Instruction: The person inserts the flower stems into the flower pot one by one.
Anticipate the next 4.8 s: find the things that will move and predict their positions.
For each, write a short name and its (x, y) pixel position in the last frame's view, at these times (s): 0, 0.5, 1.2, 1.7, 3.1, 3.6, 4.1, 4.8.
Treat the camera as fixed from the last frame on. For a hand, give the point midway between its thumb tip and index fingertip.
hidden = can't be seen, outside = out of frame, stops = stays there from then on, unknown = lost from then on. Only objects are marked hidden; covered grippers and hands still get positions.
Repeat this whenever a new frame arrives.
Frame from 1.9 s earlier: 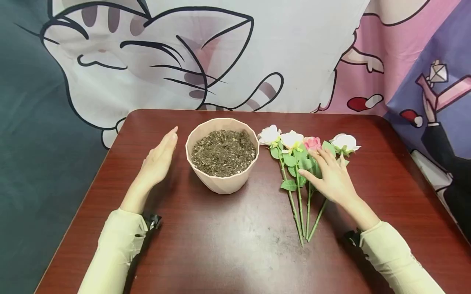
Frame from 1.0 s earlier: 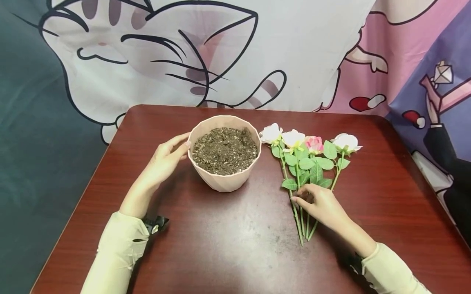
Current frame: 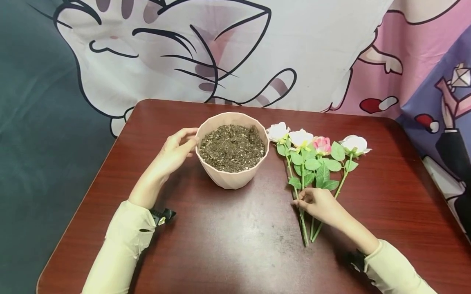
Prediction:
pale blush rose: (290, 171) (287, 169) (333, 80) (334, 57) (225, 58) (209, 71) (219, 66) (223, 66)
right hand: (297, 204) (298, 206) (314, 138) (297, 110) (222, 121) (217, 129) (217, 125) (284, 106)

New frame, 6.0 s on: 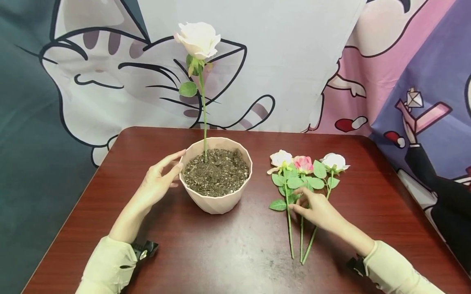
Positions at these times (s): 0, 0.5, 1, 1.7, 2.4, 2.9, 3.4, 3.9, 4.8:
peach-yellow rose: (287, 196) (287, 197) (289, 196) (297, 168) (309, 109) (307, 87) (260, 81) (236, 94) (236, 103)
right hand: (291, 202) (289, 216) (290, 216) (299, 197) (294, 152) (268, 124) (239, 122) (228, 132) (224, 140)

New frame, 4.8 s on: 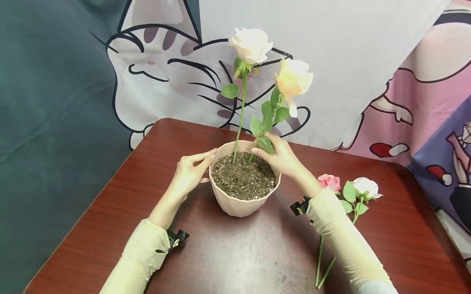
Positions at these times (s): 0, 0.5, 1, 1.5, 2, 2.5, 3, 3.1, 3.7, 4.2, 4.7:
bright pink rose: (328, 188) (328, 188) (328, 188) (328, 188) (328, 188) (325, 216) (327, 217) (328, 213) (394, 162) (390, 135) (298, 113)
right hand: (255, 145) (286, 148) (319, 175) (339, 209) (334, 239) (322, 247) (322, 247) (326, 245) (353, 197) (318, 160) (257, 148)

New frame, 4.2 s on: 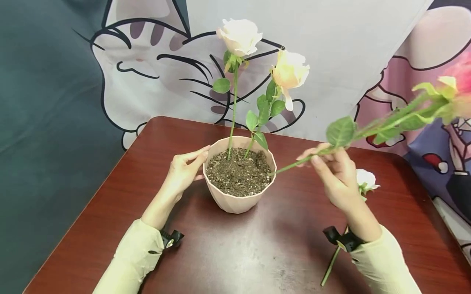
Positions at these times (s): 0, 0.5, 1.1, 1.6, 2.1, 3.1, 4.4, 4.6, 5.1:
bright pink rose: (386, 126) (292, 106) (242, 106) (218, 113) (221, 112) stops
white rose: (362, 194) (362, 194) (362, 194) (362, 194) (362, 194) (362, 194) (353, 215) (353, 215) (353, 210)
right hand: (312, 154) (251, 144) (229, 151) (225, 158) (224, 157) (302, 182) (352, 236) (347, 235) (353, 235)

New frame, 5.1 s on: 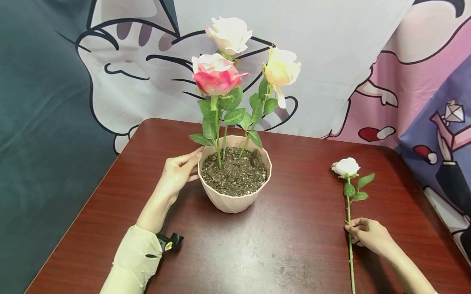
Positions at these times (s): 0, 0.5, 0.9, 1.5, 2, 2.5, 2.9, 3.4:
white rose: (348, 205) (351, 201) (364, 169) (384, 120) (323, 96) (269, 94) (266, 99) (267, 104)
right hand: (348, 230) (346, 223) (349, 191) (334, 133) (275, 132) (247, 140) (245, 143) (243, 143)

